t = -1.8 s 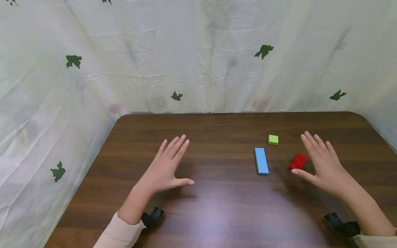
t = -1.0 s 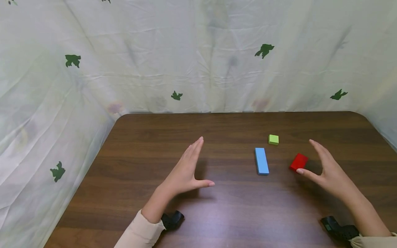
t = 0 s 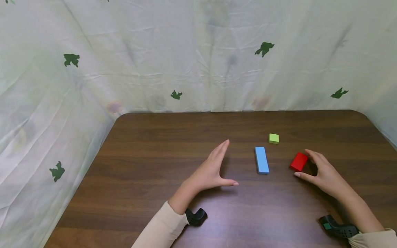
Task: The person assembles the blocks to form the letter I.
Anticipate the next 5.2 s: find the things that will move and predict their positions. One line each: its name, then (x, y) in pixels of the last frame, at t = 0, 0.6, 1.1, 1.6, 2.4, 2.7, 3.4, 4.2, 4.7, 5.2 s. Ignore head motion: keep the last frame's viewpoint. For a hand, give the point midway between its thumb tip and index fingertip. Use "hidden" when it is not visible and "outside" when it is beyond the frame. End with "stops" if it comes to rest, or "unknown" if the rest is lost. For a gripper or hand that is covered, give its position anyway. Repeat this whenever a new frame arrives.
long light blue block: (262, 160) (262, 160) (262, 160) (262, 160) (263, 161) (264, 160) (258, 153) (234, 150) (229, 154) (229, 157)
left hand: (228, 162) (239, 162) unknown

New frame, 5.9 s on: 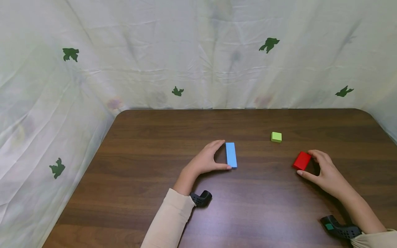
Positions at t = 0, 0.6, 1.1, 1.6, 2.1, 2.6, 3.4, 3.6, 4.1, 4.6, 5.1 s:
red rectangular block: (302, 161) (302, 160) (297, 158) (288, 156) (273, 156) (257, 160) (243, 173) (240, 176) (238, 180) (236, 183) (236, 183)
right hand: (297, 161) (297, 161) (291, 160) (283, 158) (268, 158) (252, 162) (237, 175) (234, 178) (231, 181) stops

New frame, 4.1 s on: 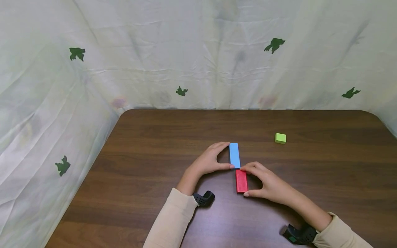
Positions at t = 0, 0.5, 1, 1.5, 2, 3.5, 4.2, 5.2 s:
right hand: (235, 182) (233, 184) (235, 185) (233, 182) (233, 181) (233, 181) (233, 181) (246, 159)

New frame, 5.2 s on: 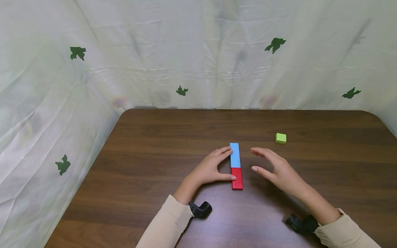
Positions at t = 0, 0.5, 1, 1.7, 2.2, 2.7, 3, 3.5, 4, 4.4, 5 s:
small lime green block: (281, 138) (281, 138) (281, 138) (281, 138) (280, 139) (282, 140) (281, 137) (276, 133) (263, 128) (253, 127) (241, 129)
right hand: (246, 159) (257, 142) (269, 134) (276, 135) (276, 138) (277, 139) (275, 137) (270, 133) (258, 129) (247, 127) (236, 129)

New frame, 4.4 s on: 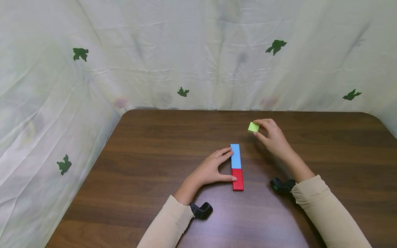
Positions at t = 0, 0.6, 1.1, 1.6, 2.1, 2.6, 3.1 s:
small lime green block: (254, 127) (242, 129) (238, 133) (235, 135) (234, 137) stops
right hand: (248, 128) (237, 130) (232, 132) (230, 135) stops

